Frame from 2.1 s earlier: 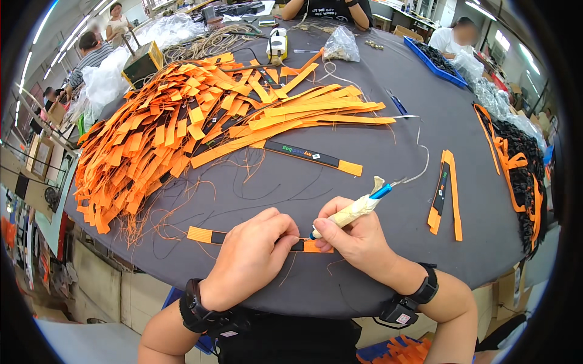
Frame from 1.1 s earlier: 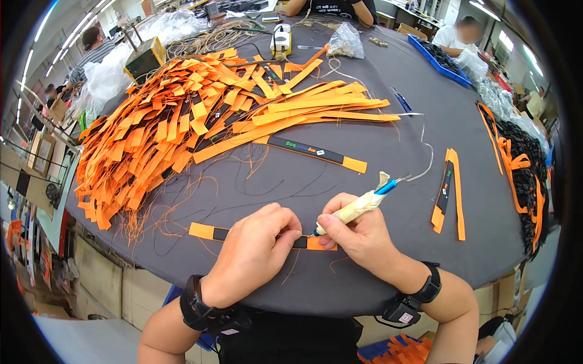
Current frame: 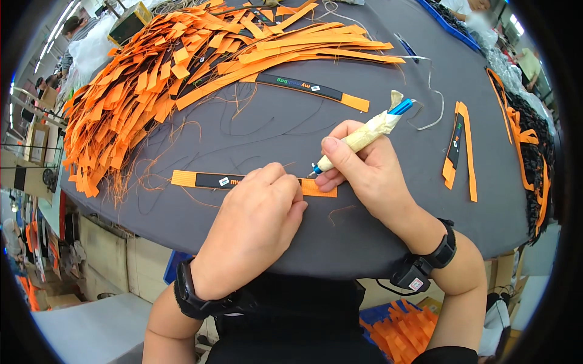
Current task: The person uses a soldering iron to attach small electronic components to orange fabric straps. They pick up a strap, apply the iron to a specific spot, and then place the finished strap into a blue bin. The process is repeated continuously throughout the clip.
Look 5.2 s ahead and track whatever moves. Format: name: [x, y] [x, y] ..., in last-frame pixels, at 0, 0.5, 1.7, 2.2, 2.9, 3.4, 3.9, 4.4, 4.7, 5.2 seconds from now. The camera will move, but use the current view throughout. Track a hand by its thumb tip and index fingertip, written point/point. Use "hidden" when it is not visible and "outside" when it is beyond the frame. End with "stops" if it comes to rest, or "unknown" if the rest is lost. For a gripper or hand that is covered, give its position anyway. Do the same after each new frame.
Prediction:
tape-wrapped blue soldering iron: [363, 137] [364, 137] [354, 148] [353, 149] [364, 138] [382, 130] [416, 119] [427, 114] [407, 111] [394, 125]
orange strap with black label: [254, 184] [254, 184] [261, 182] [261, 182] [253, 181] [234, 168] [134, 97] [272, 185] [285, 180] [313, 171]
left hand: [299, 206]/[291, 202] [294, 202]/[285, 199] [282, 194]/[280, 191] [284, 190]/[280, 189] [167, 154]/[166, 137] [204, 188]/[194, 177] [135, 153]/[141, 148] [234, 217]/[238, 187] [267, 205]/[273, 181] [332, 180]/[329, 161]
right hand: [324, 139]/[327, 153] [328, 136]/[329, 149] [311, 163]/[317, 171] [308, 167]/[315, 175] [325, 142]/[326, 158] [354, 125]/[351, 140] [399, 103]/[385, 122] [408, 100]/[396, 115] [384, 99]/[377, 117] [365, 132]/[362, 146]

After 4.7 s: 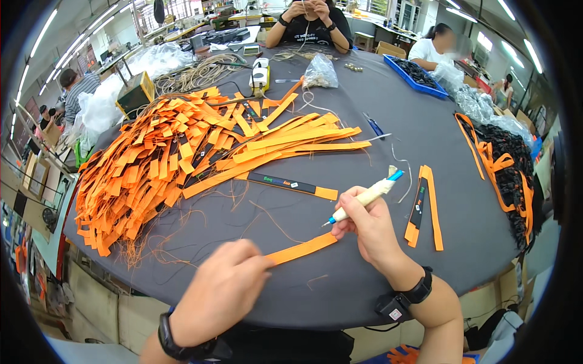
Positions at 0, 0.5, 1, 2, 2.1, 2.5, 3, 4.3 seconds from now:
tape-wrapped blue soldering iron: [364, 198] [356, 209] [351, 217] [357, 212] [357, 212] [356, 219] stops
orange strap with black label: [273, 258] [296, 250] [304, 247] [307, 241] [306, 240] [298, 243] [289, 246] [286, 247]
left hand: [261, 276]/[265, 259] [311, 255]/[307, 240] [301, 250]/[295, 246] [296, 255]/[296, 251] [295, 255]/[294, 250] [300, 251]/[299, 246] [302, 250]/[300, 245] [300, 244]/[298, 241]
right hand: [346, 193]/[342, 206] [333, 219]/[332, 228] [327, 227]/[327, 235] [333, 218]/[335, 230] [333, 218]/[334, 230] [326, 227]/[329, 232] stops

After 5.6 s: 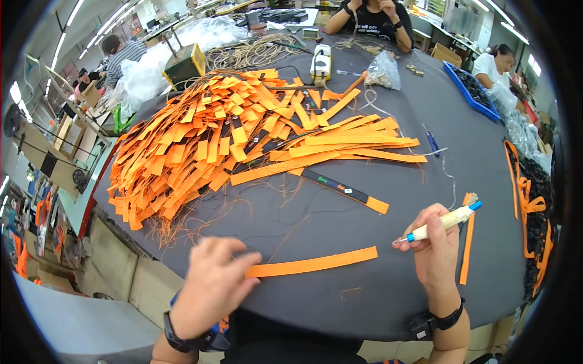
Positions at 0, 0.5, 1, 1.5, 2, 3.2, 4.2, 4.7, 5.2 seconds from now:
tape-wrapped blue soldering iron: [442, 222] hidden hidden hidden [459, 214] [365, 239] [367, 239] [365, 243] [364, 242]
orange strap with black label: [296, 267] [366, 265] [451, 216] stops
orange strap with black label: [335, 185] [335, 185] [335, 185] [305, 196] [362, 265] [353, 254] stops
left hand: [243, 279]/[248, 254] [320, 278]/[321, 273] [402, 247]/[409, 229] [296, 206]/[294, 197] [313, 238]/[324, 224] [311, 252]/[308, 250] [310, 271]/[306, 260] [311, 260]/[305, 257] [311, 259]/[306, 256]

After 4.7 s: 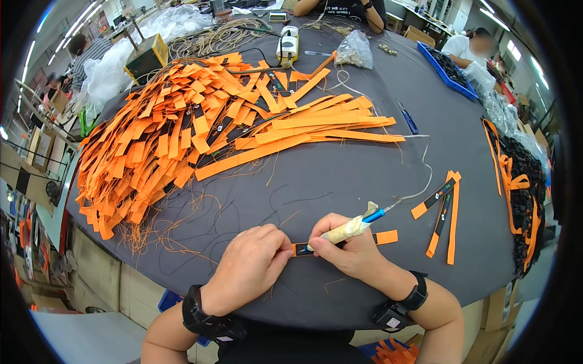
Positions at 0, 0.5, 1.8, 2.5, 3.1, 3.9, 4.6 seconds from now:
tape-wrapped blue soldering iron: [346, 231] [346, 231] [381, 215] [359, 223] [352, 232] [352, 233] [354, 228]
orange strap with black label: [335, 245] [335, 245] [337, 262] stops
left hand: [290, 254]/[284, 251] [290, 253]/[284, 250] [286, 255]/[288, 254] [290, 255]/[289, 247] [294, 253]/[290, 247] [294, 252]/[289, 246] [292, 246]/[294, 240]
right hand: [308, 244]/[314, 241] [308, 245]/[314, 242] [356, 213]/[348, 223] [332, 226]/[330, 236] [320, 236]/[320, 240] [318, 239]/[319, 241] [323, 231]/[323, 235]

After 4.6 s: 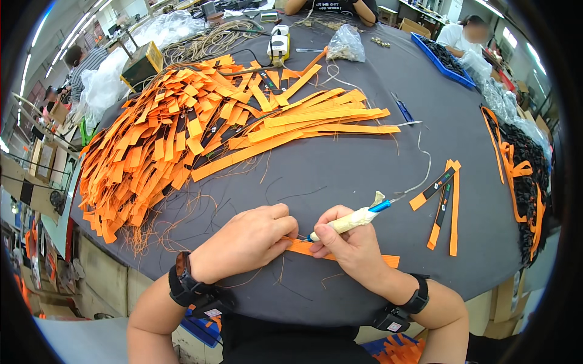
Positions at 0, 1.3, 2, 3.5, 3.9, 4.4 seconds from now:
tape-wrapped blue soldering iron: [349, 222] [349, 222] [425, 162] [537, 146] [543, 136] [532, 129]
orange strap with black label: [333, 254] [334, 254] [344, 248] hidden hidden hidden
small bunch of orange straps: [447, 207] [447, 207] [447, 207] [432, 204] [298, 169] [210, 202]
left hand: [288, 242]/[289, 236] [289, 241]/[285, 237] [291, 263]/[297, 248] [405, 216]/[407, 201] [308, 210]/[307, 196] [244, 195]/[254, 176]
right hand: [317, 226]/[319, 230] [315, 227]/[316, 231] [424, 146]/[401, 164] [546, 127]/[522, 136] unknown

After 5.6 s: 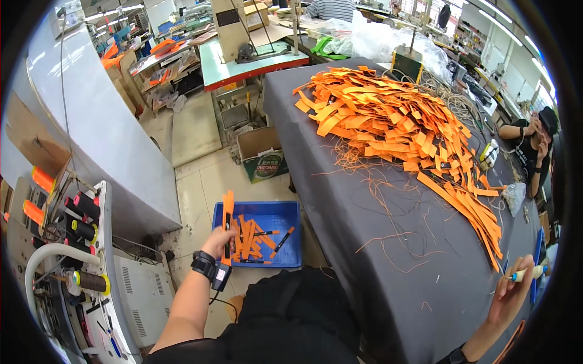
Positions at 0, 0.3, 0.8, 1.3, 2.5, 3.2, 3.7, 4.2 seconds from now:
tape-wrapped blue soldering iron: [529, 273] [521, 276] [504, 288] [512, 315] hidden hidden hidden hidden
small bunch of orange straps: [227, 232] [246, 237] [252, 234] hidden hidden hidden hidden hidden
loose orange and black thread scraps: [378, 196] [378, 196] [378, 196] [376, 207] [441, 316] [440, 327] hidden hidden
left hand: [237, 231]/[235, 232] [238, 235]/[222, 231] [270, 262]/[269, 263] [361, 228]/[361, 171] [410, 316]/[437, 282] [410, 300]/[449, 256] outside [464, 245]/[483, 220]
right hand: [529, 264]/[521, 271] [519, 266]/[511, 275] [508, 281]/[499, 284] [517, 307]/[507, 313] unknown

